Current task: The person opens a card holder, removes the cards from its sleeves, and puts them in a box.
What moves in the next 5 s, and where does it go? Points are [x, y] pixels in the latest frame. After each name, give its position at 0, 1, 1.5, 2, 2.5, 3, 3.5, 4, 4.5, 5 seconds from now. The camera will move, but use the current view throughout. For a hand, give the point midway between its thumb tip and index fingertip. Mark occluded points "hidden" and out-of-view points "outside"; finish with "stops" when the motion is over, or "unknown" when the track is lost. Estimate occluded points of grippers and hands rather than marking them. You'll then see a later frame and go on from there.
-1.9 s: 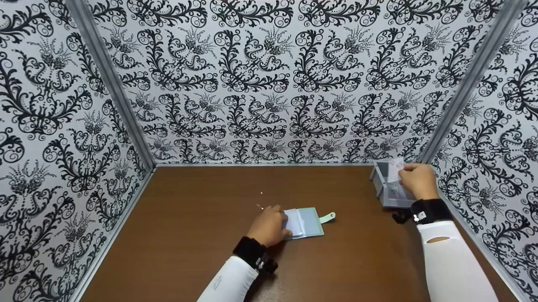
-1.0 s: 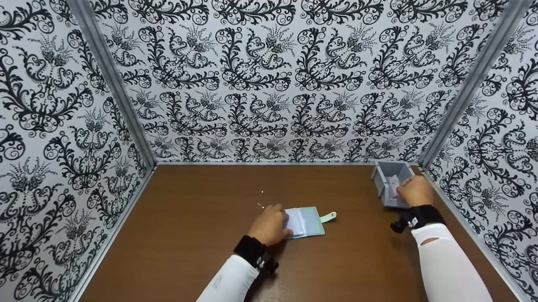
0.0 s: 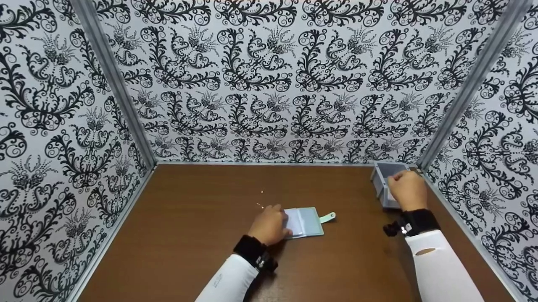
right hand: [393, 183] [318, 203] [310, 215] [311, 221] [311, 221] [310, 221] [293, 228] [295, 230] [300, 230] [299, 226]

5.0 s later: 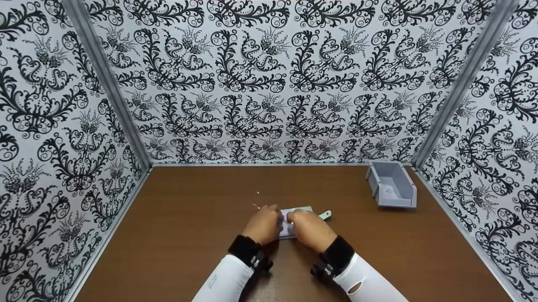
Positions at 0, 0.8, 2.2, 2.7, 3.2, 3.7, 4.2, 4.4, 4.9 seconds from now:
mint green card holder with clear sleeves: [291, 221] [297, 224] [297, 223] [297, 224] [297, 224] [297, 226] [297, 230] stops
right hand: [295, 226] [305, 223] [317, 226] [306, 221] [301, 220] stops

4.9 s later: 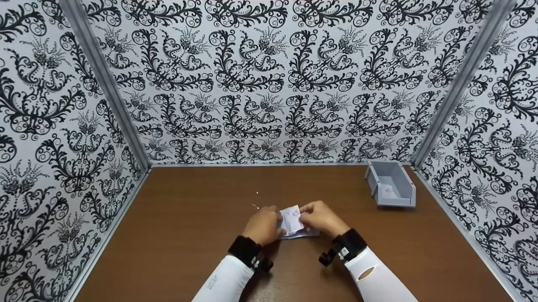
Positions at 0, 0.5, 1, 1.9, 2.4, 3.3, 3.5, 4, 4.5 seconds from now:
white card with pink print: [292, 219] [291, 218] [293, 218] [316, 198] [348, 173] [386, 180] [385, 185] [382, 189] hidden
right hand: [301, 220] [296, 222] [301, 221] [326, 201] [357, 178] [396, 185] [393, 189] [393, 190] [379, 175]

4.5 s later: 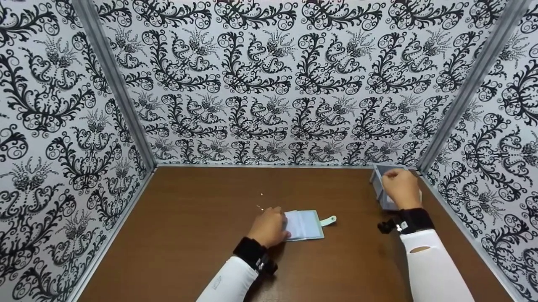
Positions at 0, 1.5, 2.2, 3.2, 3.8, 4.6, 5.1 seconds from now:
right hand: [385, 179] [307, 225] [310, 227] [298, 230] [304, 230] [319, 225] [318, 221]

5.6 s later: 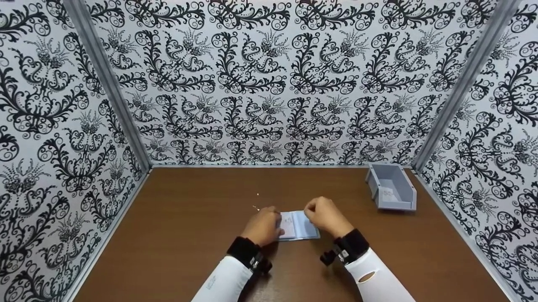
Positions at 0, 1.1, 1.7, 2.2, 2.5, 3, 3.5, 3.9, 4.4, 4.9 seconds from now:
white card with pink print: [287, 225] [288, 225] [290, 224] [290, 223] [292, 222] [290, 221] [294, 220] [309, 210] [321, 196] [347, 177]
right hand: [308, 215] [298, 223] [297, 221] [298, 223] [301, 223] [296, 226] [306, 226] [316, 215] [328, 202] [357, 182]

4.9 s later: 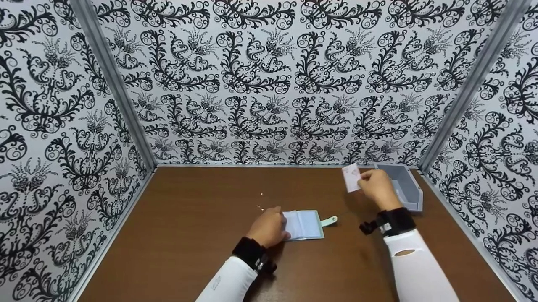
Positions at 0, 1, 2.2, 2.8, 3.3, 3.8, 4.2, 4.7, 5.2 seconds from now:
white card with pink print: [352, 178] [398, 177] [391, 193] stops
right hand: [362, 183] [404, 187] [404, 193] [349, 185] [315, 209] [307, 223] stops

